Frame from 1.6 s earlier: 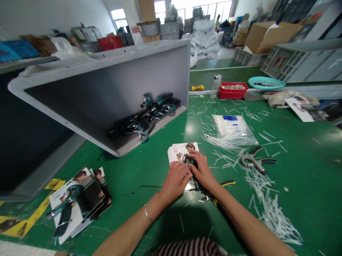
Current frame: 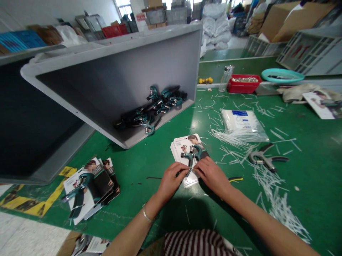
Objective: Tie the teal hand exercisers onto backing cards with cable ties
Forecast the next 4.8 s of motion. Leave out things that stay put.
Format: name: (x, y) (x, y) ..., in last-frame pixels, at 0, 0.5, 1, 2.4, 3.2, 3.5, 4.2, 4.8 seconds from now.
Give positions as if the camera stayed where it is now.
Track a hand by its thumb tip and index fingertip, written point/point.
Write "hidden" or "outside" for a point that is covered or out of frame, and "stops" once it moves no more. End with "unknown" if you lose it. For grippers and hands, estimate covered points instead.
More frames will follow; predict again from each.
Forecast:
yellow-handled cutting pliers: (230, 181) (230, 181) (230, 181) (230, 181) (230, 181) (224, 194) (229, 169) (207, 155)
left hand: (188, 171)/(190, 171) (187, 170)/(188, 169) (187, 170)/(189, 169) (188, 171)/(190, 173) (189, 173)/(187, 170) (180, 167)/(176, 163) (190, 159)/(186, 154) (189, 159)/(185, 154)
right hand: (194, 169)/(195, 171) (195, 169)/(196, 172) (194, 169)/(196, 172) (190, 172)/(192, 172) (195, 170)/(193, 173) (211, 187)/(209, 170) (227, 178)/(220, 170) (216, 149)/(198, 145)

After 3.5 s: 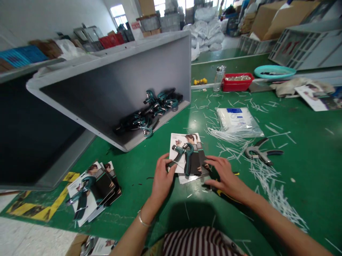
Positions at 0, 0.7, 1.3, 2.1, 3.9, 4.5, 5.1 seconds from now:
teal hand exerciser: (184, 152) (190, 152) (189, 152) hidden (80, 183) stops
printed backing card: (186, 154) (190, 155) (190, 154) hidden (79, 184) stops
yellow-handled cutting pliers: (218, 188) (223, 164) (201, 152) (197, 171) (213, 182) stops
printed backing card: hidden hidden hidden (191, 154) (191, 154) (191, 151) (177, 160)
white cable tie: hidden hidden hidden hidden hidden (217, 129) (212, 139)
left hand: (176, 165)/(173, 161) (186, 157)/(183, 152) (185, 157)/(182, 153) unknown
right hand: (207, 182)/(205, 167) (222, 173)/(216, 166) (210, 146)/(193, 143) (198, 179)/(197, 163) (223, 157)/(221, 152) (218, 131)/(217, 133) (215, 133)/(215, 135)

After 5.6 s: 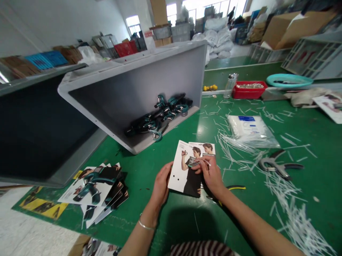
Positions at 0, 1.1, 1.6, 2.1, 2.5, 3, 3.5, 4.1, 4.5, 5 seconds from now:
printed backing card: (185, 169) (198, 171) (200, 177) (196, 175) (196, 176) (197, 179) (196, 179) (192, 175) stops
white cable tie: (199, 161) (194, 167) (195, 164) (193, 166) (194, 165) (192, 167) (192, 166) (190, 167) stops
left hand: (173, 168)/(175, 164) (184, 189)/(189, 183) (183, 187)/(190, 183) (182, 181)/(185, 180) (183, 184)/(185, 181) (179, 189)/(185, 180) (185, 183)/(191, 180) (181, 179)/(185, 179) (180, 182)/(184, 183) (180, 180)/(183, 180)
right hand: (201, 161)/(200, 161) (196, 168)/(193, 169) (197, 167)/(194, 167) (195, 169)/(191, 168) (197, 166)/(193, 167) (195, 167)/(191, 168) (196, 166)/(192, 166) (193, 168)/(189, 168) stops

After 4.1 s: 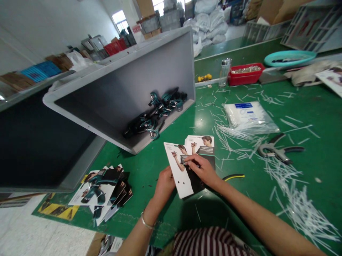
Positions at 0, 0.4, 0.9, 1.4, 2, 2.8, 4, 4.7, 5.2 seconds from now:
printed backing card: (183, 169) (183, 169) (183, 169) (181, 168) (195, 165) (189, 159) (194, 171) (199, 170) (201, 175)
white cable tie: hidden hidden hidden hidden hidden (231, 146) (204, 151) (199, 149) (193, 156)
left hand: (179, 174)/(183, 173) (178, 176)/(182, 177) (178, 174)/(181, 175) (176, 167)/(174, 160) (189, 164)/(188, 159) (175, 161)/(176, 158) (183, 157)/(184, 154) (184, 157)/(185, 154) (179, 174)/(184, 173)
right hand: (189, 162)/(185, 162) (190, 163)/(186, 163) (190, 162)/(186, 163) (185, 165)/(186, 168) (228, 141)/(231, 146) (232, 145)/(235, 148) (195, 153)/(194, 155) (192, 155)/(192, 157) (192, 159)/(191, 160)

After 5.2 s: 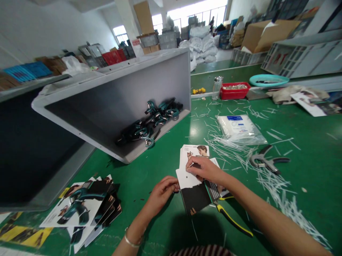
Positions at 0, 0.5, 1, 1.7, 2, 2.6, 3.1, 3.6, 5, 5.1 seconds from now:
printed backing card: (198, 186) (197, 189) (196, 183) (194, 179) (181, 172) (195, 170) (192, 169) stops
teal hand exerciser: hidden (150, 141) (150, 141) (150, 141) (150, 141) (150, 141) (153, 136) (191, 160) (191, 170) (191, 169)
white cable tie: (190, 166) (186, 173) (185, 164) (182, 167) (167, 175) hidden hidden hidden hidden hidden
left hand: (175, 185)/(180, 184) (187, 182)/(188, 177) (181, 171)/(181, 166) (177, 164)/(176, 161) (167, 181)/(165, 179) (154, 156)/(154, 151) (147, 135)/(150, 136) (186, 144)/(185, 149) (191, 162)/(193, 164) (191, 163)/(193, 164)
right hand: (189, 169)/(188, 170) (188, 172)/(184, 172) (186, 165)/(184, 166) (185, 166)/(187, 168) (211, 168)/(206, 163) (203, 172)/(198, 172) (203, 160)/(201, 154) (201, 171)/(206, 171) (194, 166)/(194, 168) (194, 165)/(194, 167)

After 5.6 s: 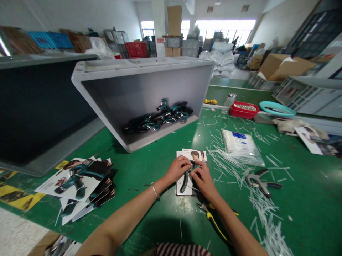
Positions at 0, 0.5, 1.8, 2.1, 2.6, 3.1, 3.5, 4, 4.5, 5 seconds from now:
printed backing card: (190, 176) (190, 176) (190, 176) (190, 176) (190, 175) (190, 175) (187, 169) stops
teal hand exerciser: (190, 173) (190, 173) (189, 172) (189, 172) (188, 173) (188, 171) (185, 165) stops
white cable tie: hidden hidden hidden hidden hidden hidden hidden (183, 184) (184, 176) (186, 177)
left hand: (191, 166)/(193, 167) (191, 166)/(193, 167) (191, 166)/(193, 167) (191, 167)/(193, 168) (194, 168)/(194, 166) (188, 161)/(189, 161) (190, 181)/(192, 184) (182, 183)/(180, 177) (180, 177)/(182, 178) (183, 176)/(185, 177)
right hand: (193, 173)/(192, 176) (192, 172)/(193, 176) (192, 173)/(192, 176) (192, 171)/(192, 174) (193, 172)/(193, 171) (191, 170)/(191, 170) (190, 165)/(190, 165) (187, 187)/(186, 180) (189, 175)/(188, 175) (190, 176)/(189, 179)

